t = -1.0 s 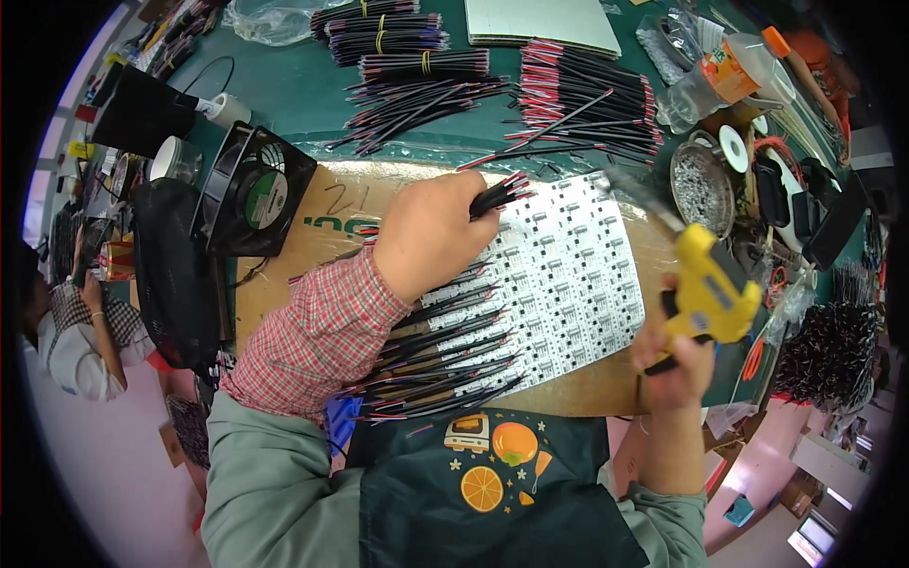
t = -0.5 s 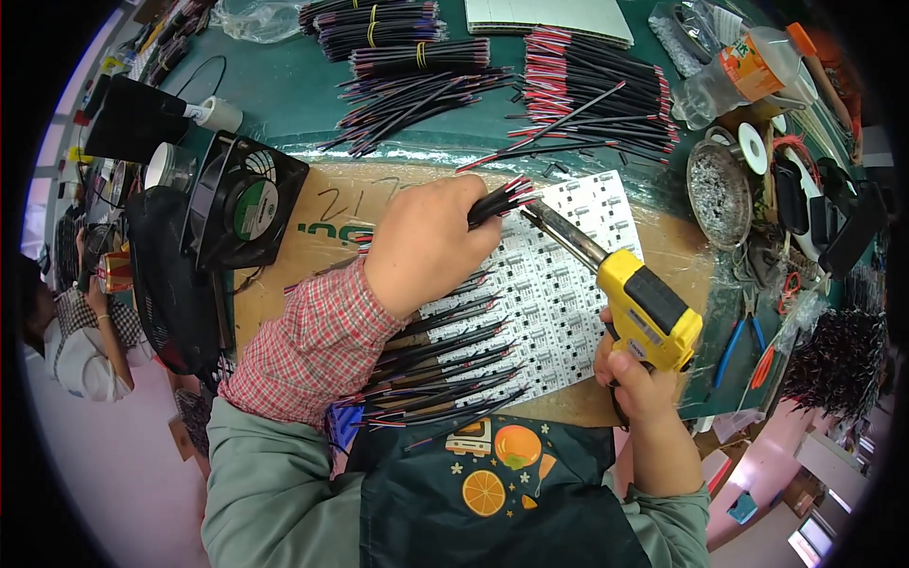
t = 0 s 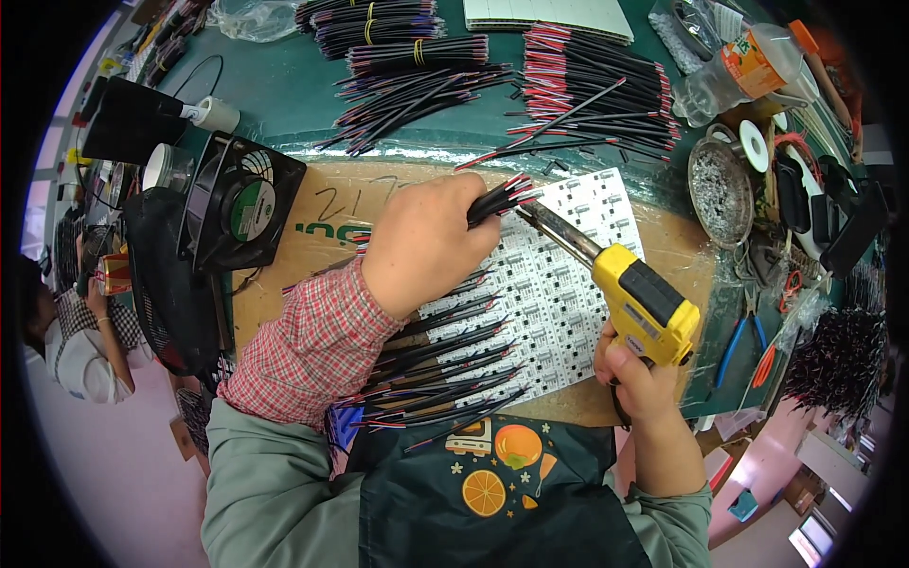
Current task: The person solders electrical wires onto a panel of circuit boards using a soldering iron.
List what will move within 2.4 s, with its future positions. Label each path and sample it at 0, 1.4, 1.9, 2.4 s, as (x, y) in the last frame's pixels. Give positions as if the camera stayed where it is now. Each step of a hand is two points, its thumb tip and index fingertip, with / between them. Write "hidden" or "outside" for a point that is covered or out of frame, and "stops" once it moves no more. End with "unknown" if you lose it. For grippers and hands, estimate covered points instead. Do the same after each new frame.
yellow soldering gun: (635, 294) (641, 310) (637, 311) (650, 315)
small bunch of black wires with red tips: (496, 200) (490, 180) stops
left hand: (490, 218)/(468, 216) (487, 219)/(479, 210) (485, 219)/(478, 212) (505, 210)/(482, 196)
right hand: (606, 353)/(606, 316) (611, 369)/(608, 316) (605, 366)/(607, 326) (614, 375)/(611, 315)

